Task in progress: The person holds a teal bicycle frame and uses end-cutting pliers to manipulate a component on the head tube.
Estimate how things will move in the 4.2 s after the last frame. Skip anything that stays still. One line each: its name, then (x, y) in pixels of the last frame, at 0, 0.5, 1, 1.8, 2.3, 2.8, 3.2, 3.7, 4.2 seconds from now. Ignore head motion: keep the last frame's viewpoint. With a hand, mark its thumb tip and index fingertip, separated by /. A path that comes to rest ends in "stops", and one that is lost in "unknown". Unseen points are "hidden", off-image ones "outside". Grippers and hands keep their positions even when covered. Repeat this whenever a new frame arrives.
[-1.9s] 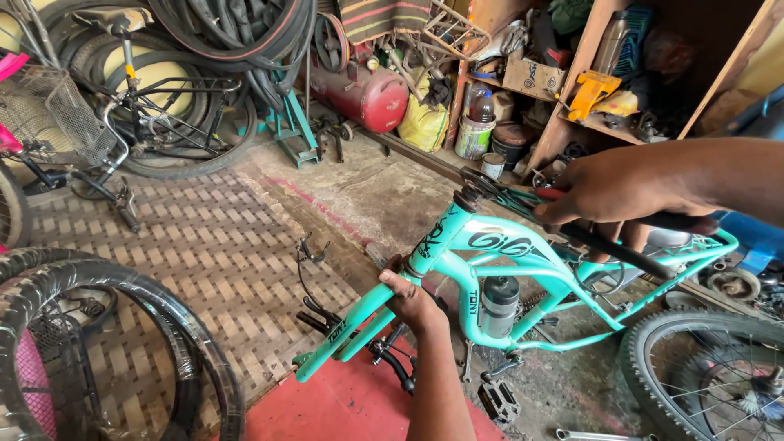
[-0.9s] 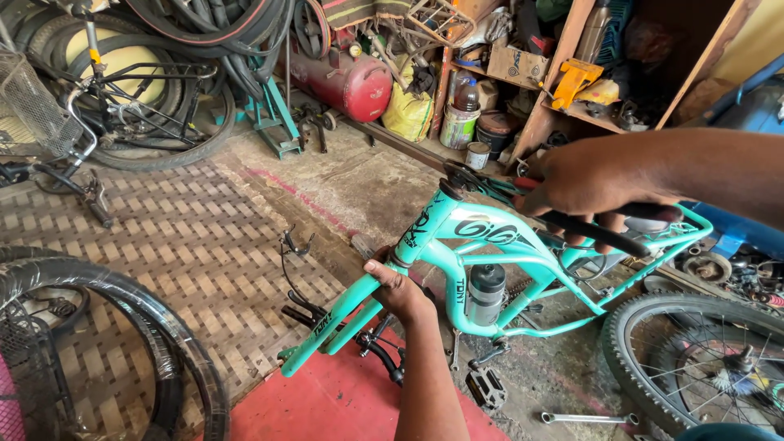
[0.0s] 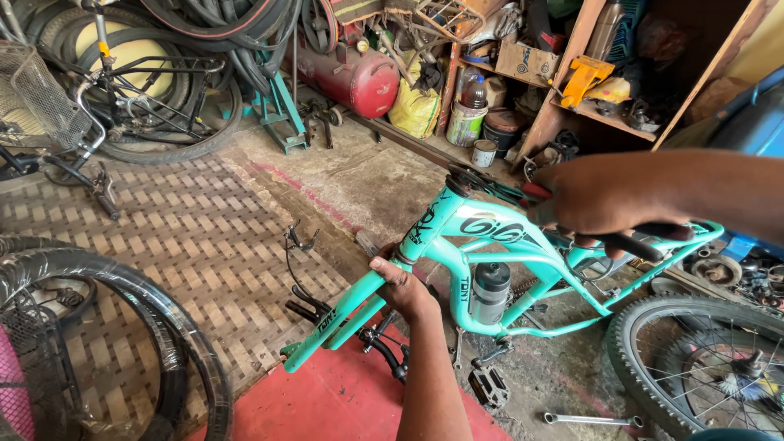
pliers with red and black handles: (530, 200) (525, 214) (534, 216) (525, 209) (529, 219) (527, 223) (530, 221) (524, 209) (525, 205)
left hand: (373, 261)/(392, 255) (359, 237)/(395, 250) (360, 240)/(387, 244) (364, 251)/(379, 246) (353, 253)/(375, 250) (352, 241)/(395, 254) (364, 261)/(385, 260) (370, 263)/(389, 258) (376, 261)/(391, 256)
right hand: (519, 221)/(533, 218) (556, 247)/(525, 213) (538, 249)/(532, 232) (519, 235)/(534, 232) (520, 246)/(531, 235) (525, 244)/(527, 229) (520, 243)/(534, 234) (513, 229)/(531, 239) (513, 228)/(530, 232)

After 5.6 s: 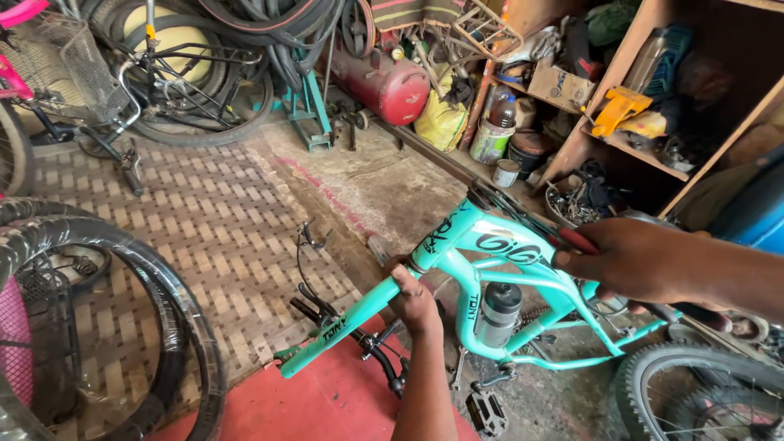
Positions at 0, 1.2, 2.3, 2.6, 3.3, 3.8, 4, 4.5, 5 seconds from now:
teal bicycle frame with fork: (478, 236) (483, 240) (473, 237) (479, 237) (475, 243) (459, 238) (453, 237) (459, 235) (477, 254)
pliers with red and black handles: (564, 236) (561, 234) (561, 243) (560, 227) (557, 243) (524, 229) (531, 232) (583, 227) (547, 273)
left hand: (398, 266)/(411, 257) (394, 268)/(411, 267) (388, 263)/(404, 262) (398, 267)/(412, 263) (382, 260)/(390, 256) (374, 243)/(402, 262) (360, 245)/(402, 264) (376, 248)/(390, 275) (374, 282)/(411, 270)
right hand: (553, 259)/(560, 261) (546, 259)/(563, 259) (552, 265)/(554, 258) (548, 244)/(561, 252) (552, 266)/(569, 269) (535, 244)/(522, 221) (533, 250)/(534, 230) (586, 260)/(554, 260) (574, 300)/(524, 265)

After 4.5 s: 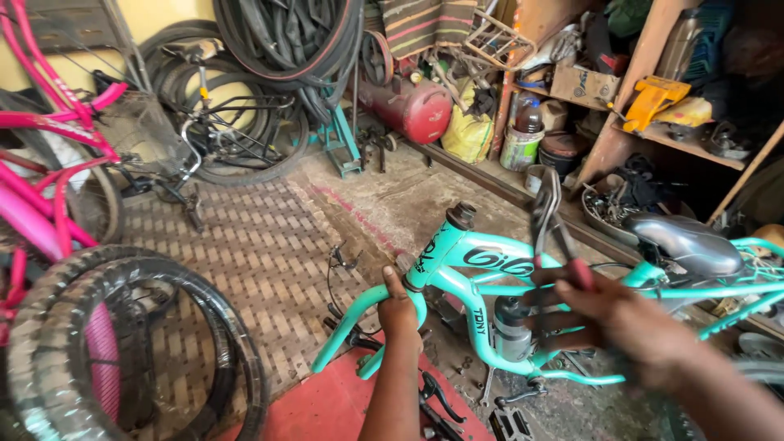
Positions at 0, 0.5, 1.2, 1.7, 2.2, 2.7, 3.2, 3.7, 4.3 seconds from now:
teal bicycle frame with fork: (468, 254) (489, 271) (484, 272) (487, 271) (488, 271) (481, 271) (480, 275) (483, 269) (469, 246)
pliers with red and black handles: (557, 245) (481, 291) (470, 278) (468, 277) (467, 278) (476, 281) (478, 282) (481, 280) (468, 251)
left hand: (387, 269)/(408, 293) (391, 299)/(426, 288) (384, 299)/(409, 277) (392, 292)/(413, 272) (393, 308)/(407, 278) (379, 341)/(385, 322) (377, 289)/(409, 306) (410, 307)/(365, 298) (425, 263)/(401, 248)
right hand: (557, 277)/(536, 276) (503, 314)/(462, 284) (487, 283)/(448, 254) (477, 279)/(446, 253) (473, 278)/(452, 260) (493, 282)/(446, 274) (473, 300)/(451, 289) (493, 285)/(460, 285) (459, 239)/(445, 234)

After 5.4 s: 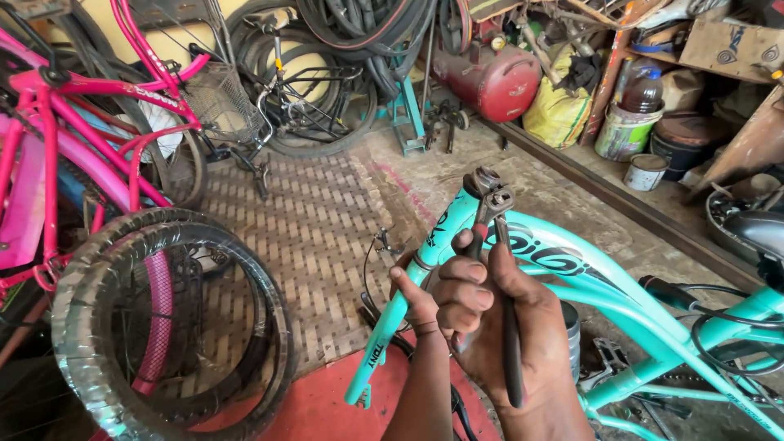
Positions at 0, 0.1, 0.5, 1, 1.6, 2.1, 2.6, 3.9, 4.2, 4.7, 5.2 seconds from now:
teal bicycle frame with fork: (524, 243) (526, 243) (519, 248) (522, 245) (517, 244) (522, 251) (520, 246) (519, 246) (521, 246) (525, 249) (483, 250)
pliers with red and black handles: (494, 251) (492, 252) (488, 256) (490, 259) (487, 253) (492, 269) (498, 262) (494, 258) (498, 256) (501, 259) (499, 281)
left hand: (408, 273)/(451, 252) (415, 262)/(460, 247) (399, 243)/(433, 275) (423, 297)/(371, 273) (382, 287)/(403, 273) (397, 246)/(433, 279) (426, 292)/(400, 258) (397, 294)/(409, 276) (382, 264)/(407, 253) (403, 240)/(438, 271) (397, 255)/(424, 269)
right hand: (507, 245)/(476, 241) (489, 249)/(466, 240) (502, 262)/(469, 259) (509, 262)/(471, 253) (507, 260)/(473, 251) (494, 275)/(470, 267) (515, 268)/(474, 263) (518, 269)/(477, 263) (518, 265)/(483, 260) (518, 276)/(484, 276) (544, 301)/(483, 305)

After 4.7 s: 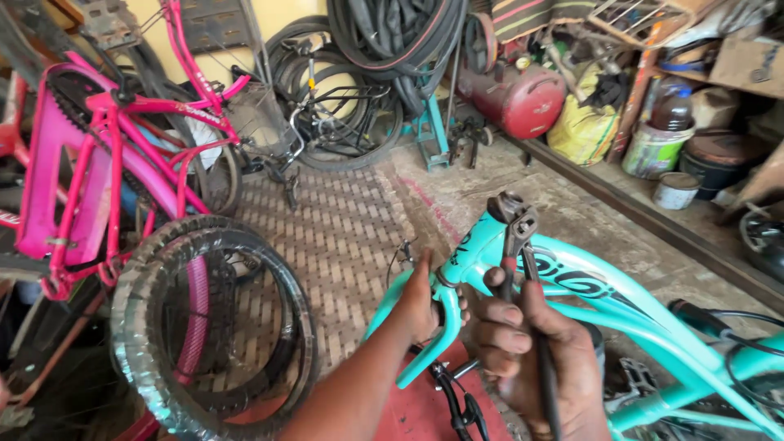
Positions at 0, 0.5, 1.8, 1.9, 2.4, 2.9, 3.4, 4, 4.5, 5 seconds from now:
teal bicycle frame with fork: (543, 262) (502, 262) (531, 271) (536, 271) (537, 275) (520, 275) (517, 269) (523, 269) (539, 274) (520, 274)
pliers with red and black handles: (521, 269) (518, 289) (547, 255) (550, 254) (589, 283) (624, 292) (597, 268) (556, 258) (542, 261) (623, 287)
left hand: (424, 251)/(457, 281) (418, 266)/(444, 279) (445, 276)/(465, 277) (447, 278)/(470, 279) (424, 281)/(446, 279) (413, 269)/(456, 286) (417, 285)/(453, 287) (425, 289)/(462, 286) (438, 294)/(464, 293) (422, 272)/(454, 292)
right hand: (536, 285)/(504, 284) (560, 309)/(503, 312) (536, 276)/(569, 288) (544, 281)/(573, 289) (592, 320)/(636, 344) (612, 316)/(638, 309) (591, 300)/(618, 294) (541, 295)/(583, 287) (531, 304)/(559, 292) (628, 320)/(642, 301)

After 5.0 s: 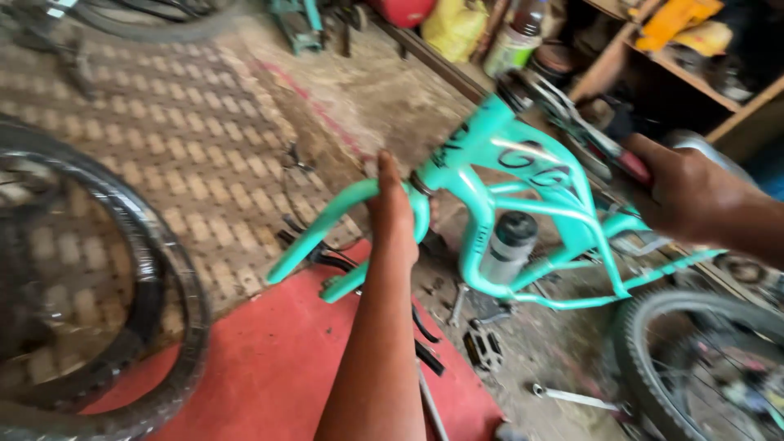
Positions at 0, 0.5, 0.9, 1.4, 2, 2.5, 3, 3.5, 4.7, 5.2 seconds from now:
teal bicycle frame with fork: (501, 149) (496, 140) (504, 137) (505, 136) (487, 132) (500, 127) (502, 129) (505, 131) (492, 139) (489, 140)
pliers with red and black handles: (612, 152) (619, 150) (635, 103) (621, 109) (579, 138) (628, 104) (617, 99) (632, 90) (609, 135) (597, 149)
left hand: (382, 154)/(415, 176) (372, 157)/(401, 159) (408, 176)/(406, 156) (406, 160)/(423, 170) (388, 138)/(425, 171) (416, 164)/(409, 146) (413, 162)/(420, 159) (414, 164)/(424, 160) (387, 151)/(416, 175) (390, 151)/(422, 177)
right hand: (615, 180)/(628, 163) (610, 186)/(622, 179) (643, 134)/(645, 144) (611, 148)/(628, 138) (580, 170)/(592, 161) (620, 130)/(623, 131) (610, 127)/(616, 118) (622, 121)/(634, 127) (608, 178)/(614, 153) (601, 189)/(604, 168)

